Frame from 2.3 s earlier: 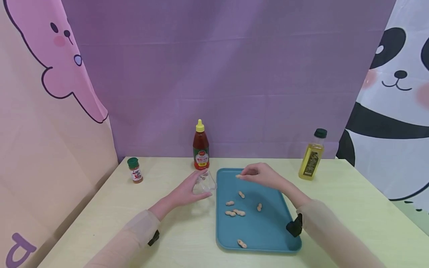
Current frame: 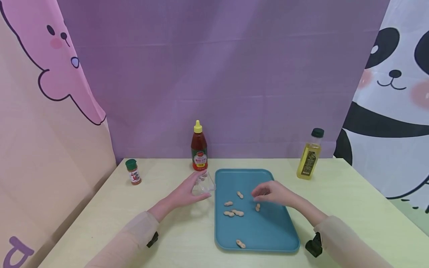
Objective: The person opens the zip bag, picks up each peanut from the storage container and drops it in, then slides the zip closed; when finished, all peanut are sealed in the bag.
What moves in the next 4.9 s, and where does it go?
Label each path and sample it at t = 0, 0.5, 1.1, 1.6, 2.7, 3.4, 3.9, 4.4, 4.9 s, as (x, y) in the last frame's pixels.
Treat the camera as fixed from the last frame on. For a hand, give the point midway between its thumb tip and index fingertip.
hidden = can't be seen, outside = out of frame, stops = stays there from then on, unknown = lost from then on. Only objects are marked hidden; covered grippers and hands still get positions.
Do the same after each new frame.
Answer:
peanut in shell: (258, 208) (257, 208) (258, 205) (258, 197) (210, 181) hidden hidden hidden hidden
right hand: (260, 194) (264, 204) (266, 202) (266, 195) (220, 179) (218, 180) (236, 179) (245, 190) (245, 192)

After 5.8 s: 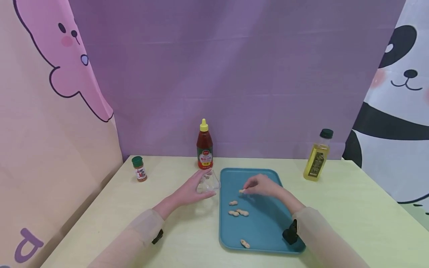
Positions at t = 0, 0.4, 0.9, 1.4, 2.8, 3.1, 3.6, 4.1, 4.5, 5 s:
peanut in shell: (242, 191) (234, 177) (218, 175) (210, 179) hidden hidden hidden hidden hidden hidden
peanut in shell: (233, 203) (233, 203) (233, 203) (233, 203) (233, 203) (233, 203) (237, 200) (238, 200) (237, 185) (222, 175)
right hand: (251, 188) (242, 177) (225, 174) (221, 176) (241, 193) (241, 199) (245, 197) (246, 197) (243, 184) (229, 174)

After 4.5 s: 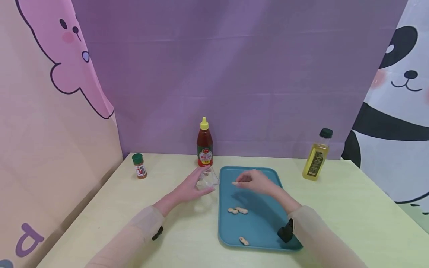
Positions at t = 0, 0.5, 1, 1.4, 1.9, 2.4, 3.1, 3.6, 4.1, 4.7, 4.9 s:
peanut in shell: (236, 183) (221, 173) (211, 176) hidden hidden hidden hidden hidden hidden hidden hidden
peanut in shell: (242, 211) (242, 211) (242, 211) (242, 211) (242, 211) (242, 211) (241, 208) (242, 203) (244, 198) (228, 174) (222, 173)
right hand: (243, 183) (229, 172) (220, 175) (220, 176) (232, 183) (245, 193) (251, 205) (252, 202) (253, 195) (236, 174) (229, 172)

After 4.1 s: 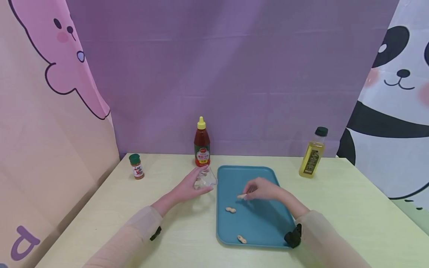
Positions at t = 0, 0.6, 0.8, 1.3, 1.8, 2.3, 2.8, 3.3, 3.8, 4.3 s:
peanut in shell: (242, 197) (226, 173) (219, 172) (209, 177) hidden hidden hidden hidden hidden hidden
right hand: (251, 194) (234, 173) (227, 171) (218, 174) (221, 175) (236, 183) (244, 195) (238, 207) (240, 209) (241, 209)

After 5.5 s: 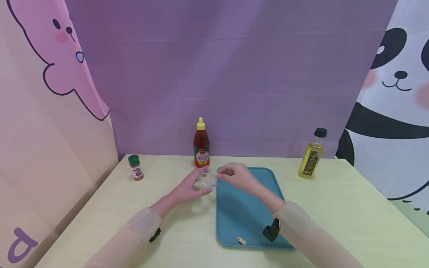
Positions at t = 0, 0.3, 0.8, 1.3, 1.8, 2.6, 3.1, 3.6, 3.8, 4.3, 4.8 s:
peanut in shell: (241, 240) (241, 240) (241, 240) (241, 240) (241, 240) (242, 241) (243, 234) (244, 230) (244, 230) (245, 214) (232, 186)
right hand: (225, 174) (219, 174) (219, 176) (228, 179) (240, 202) (247, 233) (247, 230) (252, 229) (252, 227) (252, 211) (239, 186)

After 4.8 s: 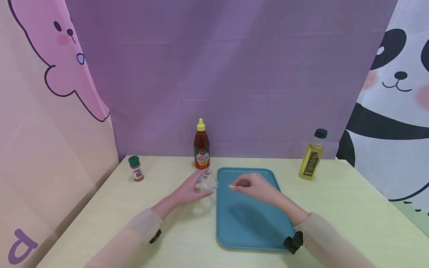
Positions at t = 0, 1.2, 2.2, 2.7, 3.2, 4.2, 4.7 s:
clear plastic zip bag: hidden (205, 183) (205, 182) (204, 170) (230, 175) (235, 184) (234, 185)
right hand: (239, 187) (220, 176) (218, 185) (222, 163) (246, 158) (252, 167) (240, 168)

